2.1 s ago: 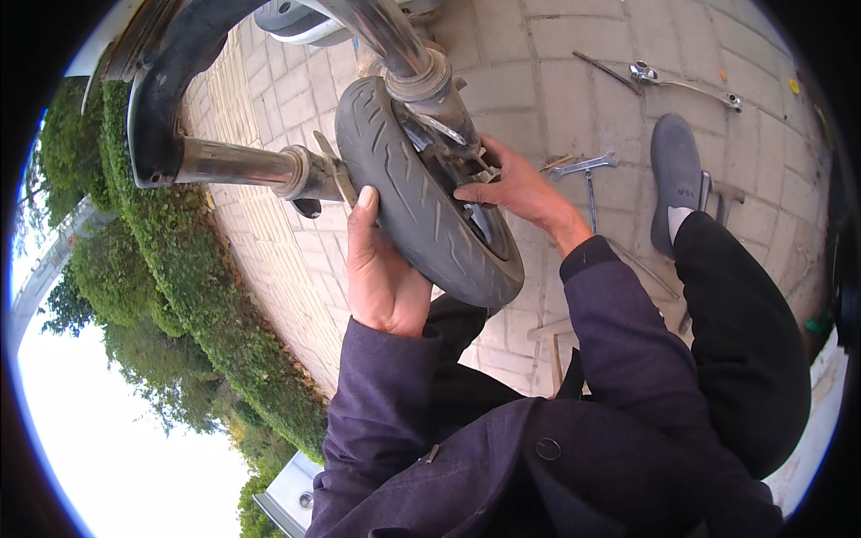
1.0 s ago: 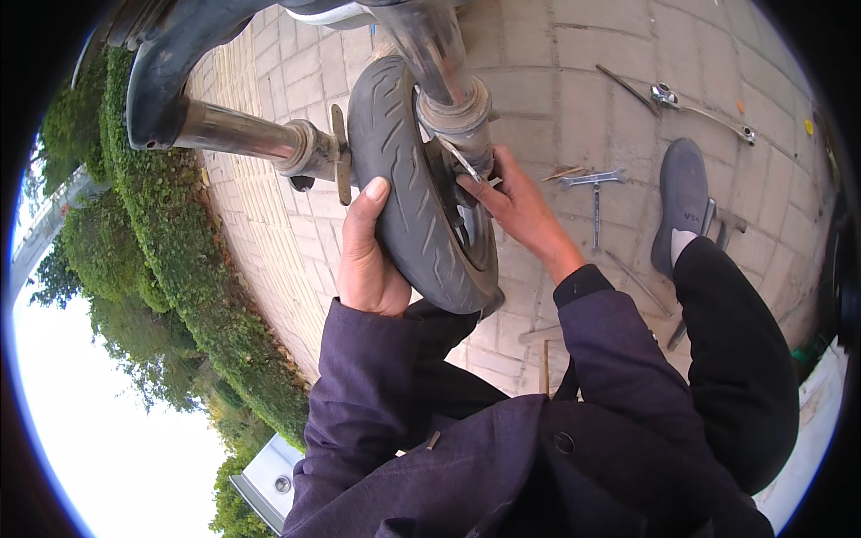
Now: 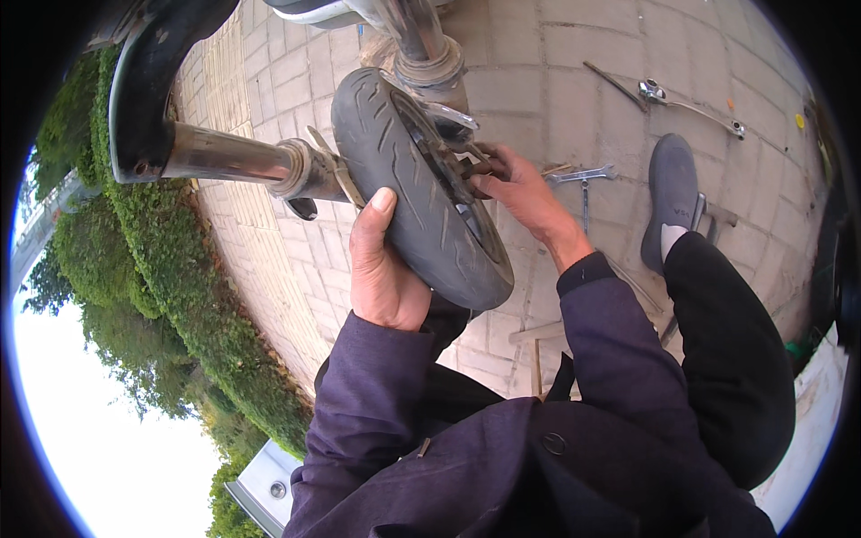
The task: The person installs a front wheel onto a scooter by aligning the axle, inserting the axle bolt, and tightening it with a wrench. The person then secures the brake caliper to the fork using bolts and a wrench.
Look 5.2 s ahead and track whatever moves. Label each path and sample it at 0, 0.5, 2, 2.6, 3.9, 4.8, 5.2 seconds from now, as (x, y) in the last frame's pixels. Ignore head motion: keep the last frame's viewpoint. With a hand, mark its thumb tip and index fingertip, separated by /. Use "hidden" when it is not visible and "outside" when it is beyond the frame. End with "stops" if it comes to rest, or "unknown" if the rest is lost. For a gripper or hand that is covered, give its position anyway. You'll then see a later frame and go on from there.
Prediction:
scooter wheel with black tire: (422, 190) (440, 193) (472, 219) (473, 212) (468, 212) (461, 206) (460, 206)
long dark axle bolt: (616, 86) (616, 86) (616, 86) (616, 86) (608, 86) (546, 126) (529, 149)
left hand: (379, 192)/(398, 163) (395, 183)/(412, 159) (428, 243)/(398, 223) (519, 276)/(521, 238) (514, 259)/(505, 240) (516, 253)/(507, 242) (520, 255)/(508, 240)
right hand: (473, 174)/(468, 150) (477, 183)/(471, 160) (503, 200)/(506, 184) (495, 201)/(508, 175) (622, 102)/(618, 95) (558, 132)/(576, 128) (545, 151)/(547, 139)

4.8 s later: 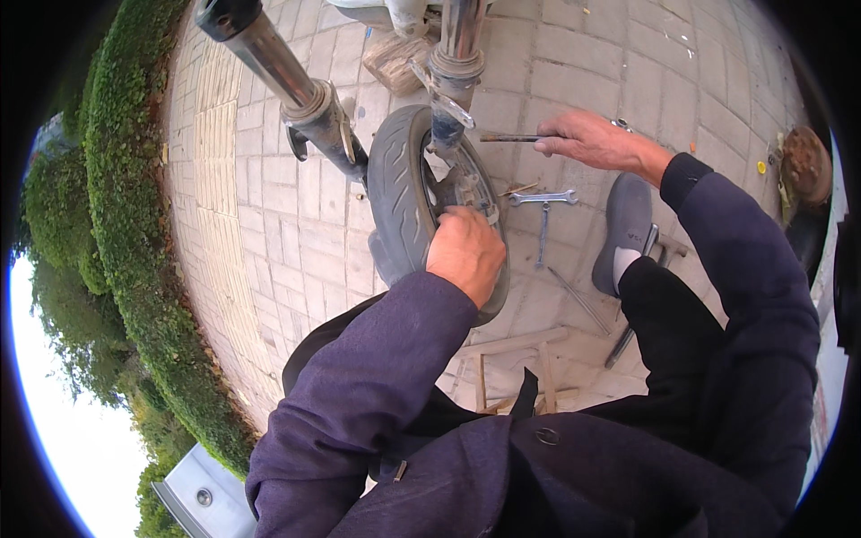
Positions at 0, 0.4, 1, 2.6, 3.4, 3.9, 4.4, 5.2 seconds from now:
scooter wheel with black tire: (433, 204) (431, 205) (432, 206) (434, 216) (408, 192) (412, 190) stops
long dark axle bolt: (527, 137) (505, 157) (494, 156) hidden (495, 163) (484, 164) (487, 159) hidden
left hand: (478, 254)/(471, 243) (482, 258)/(472, 242) (481, 254)/(475, 238) (408, 207)/(425, 214) (392, 167)/(392, 159) (390, 167)/(399, 164) (385, 131)/(399, 133) (372, 117)/(384, 115)
right hand: (534, 148)/(549, 149) (518, 165)/(520, 157) (505, 170)/(495, 155) (472, 210)/(474, 162) (438, 190)/(471, 162) (440, 192)/(477, 164) (437, 184)/(476, 162) (443, 183)/(462, 165)

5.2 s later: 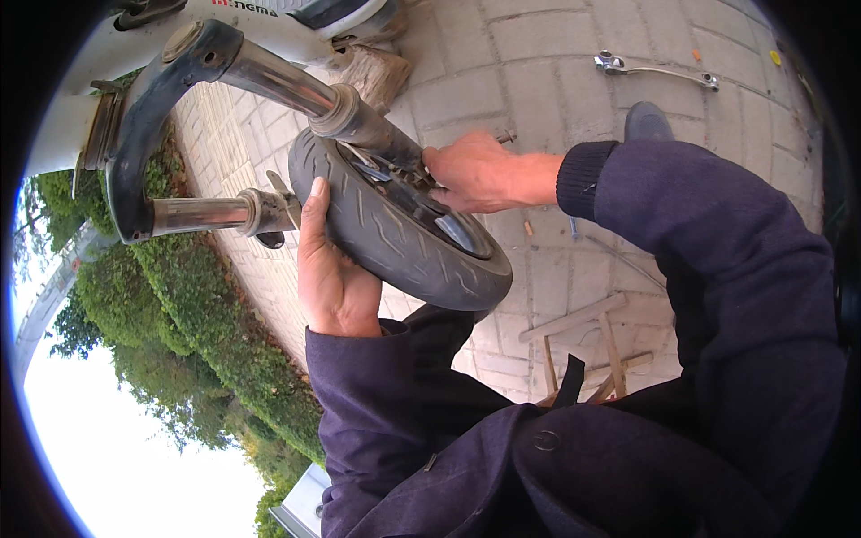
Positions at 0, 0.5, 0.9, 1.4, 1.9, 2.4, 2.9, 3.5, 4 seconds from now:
scooter wheel with black tire: (401, 219) (404, 217) (398, 214) (392, 210) (389, 207) (393, 209) (391, 207) (383, 209) (383, 210)
left hand: (316, 184)/(337, 168) (316, 188)/(340, 172) (332, 202)/(351, 178) (346, 208)/(363, 184) (410, 226)/(395, 202) (372, 212)/(375, 193) (374, 197)/(371, 183) (356, 199)/(362, 186) (348, 198)/(358, 184)
right hand: (433, 195)/(449, 169) (439, 220)/(446, 172) (430, 216)/(445, 185) (429, 209)/(441, 182) (424, 206)/(439, 182) (424, 203)/(445, 177) (429, 207)/(443, 175) (422, 208)/(436, 174) (431, 200)/(441, 169)

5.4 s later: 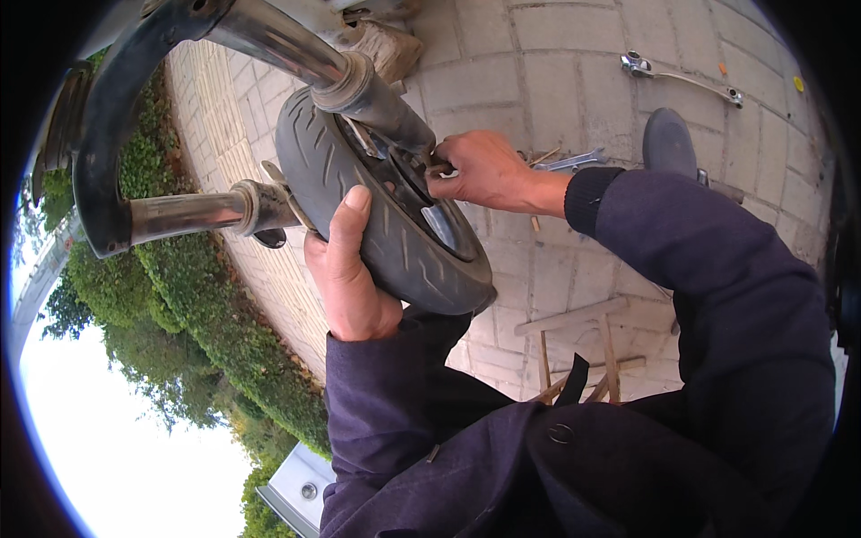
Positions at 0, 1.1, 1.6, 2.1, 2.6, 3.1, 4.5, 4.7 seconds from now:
scooter wheel with black tire: (383, 204) (383, 204) (378, 205) (381, 208) (371, 211) (367, 213) stops
long dark axle bolt: (443, 168) (449, 137) (506, 132) (481, 142) (474, 153) (469, 152) (470, 145) (474, 137)
left hand: (344, 192)/(359, 174) (330, 193)/(352, 169) (330, 198)/(347, 173) (319, 202)/(347, 178) (322, 203)/(349, 178) (322, 206)/(351, 177) (346, 199)/(360, 172) (372, 199)/(365, 171)
right hand: (438, 183)/(451, 168) (430, 159)/(437, 161) (509, 145)/(517, 139) (494, 144)/(493, 139) (486, 152)/(480, 149) (484, 157)/(482, 146) (461, 101)/(485, 134) (462, 103)/(491, 130)

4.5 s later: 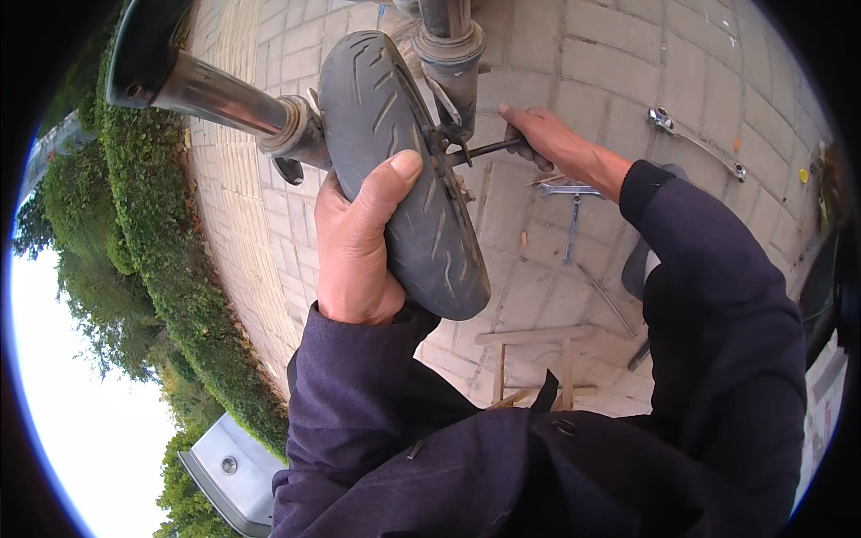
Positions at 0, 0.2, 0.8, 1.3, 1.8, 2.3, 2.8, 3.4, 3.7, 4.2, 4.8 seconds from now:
scooter wheel with black tire: (404, 175) (402, 176) (401, 160) (408, 157) (407, 163) (424, 155) (425, 160) (419, 195) (381, 205) (387, 188) (374, 208)
long dark axle bolt: (495, 147) (500, 141) hidden hidden hidden hidden hidden hidden hidden (502, 166) hidden
left hand: (403, 152)/(407, 135) (433, 159)/(415, 134) (488, 158)/(433, 144) (499, 154)/(444, 145) (495, 169)/(439, 155) (536, 192)/(464, 158) (549, 242)/(465, 183) (502, 281)/(431, 216) (437, 286)/(373, 216) (418, 297)/(383, 226) (416, 303)/(378, 230)
right hand: (500, 104)/(512, 141) (499, 106)/(518, 139) (513, 108)/(526, 134) (528, 107)/(540, 134) (530, 105)/(542, 130) (529, 104)/(540, 126) (524, 106)/(533, 127) (530, 128)/(536, 147) (514, 169)/(527, 183) (498, 178)/(527, 179) (509, 176)/(527, 198)

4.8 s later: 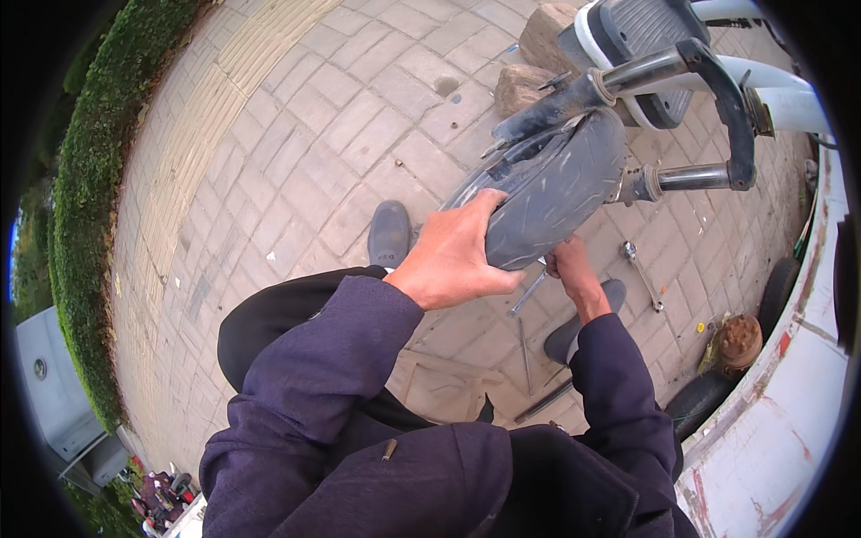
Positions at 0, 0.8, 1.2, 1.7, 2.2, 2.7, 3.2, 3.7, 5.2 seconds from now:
scooter wheel with black tire: (534, 188) (521, 200) (521, 202) (519, 200) (526, 201) stops
left hand: (517, 275)/(502, 202) (533, 284)/(517, 212) (534, 284)/(519, 214) (534, 285)/(518, 214) (544, 288)/(522, 215) (561, 296)/(537, 227) (554, 290)/(532, 224) (554, 293)/(531, 224) (551, 282)/(528, 212)
right hand: (544, 229)/(545, 250) (553, 234)/(550, 221) (554, 238)/(548, 221) (551, 234)/(545, 220) (566, 230)/(555, 216) (572, 220)/(561, 211) (566, 221)/(555, 212) (577, 221)/(565, 210) (546, 227)/(546, 208)

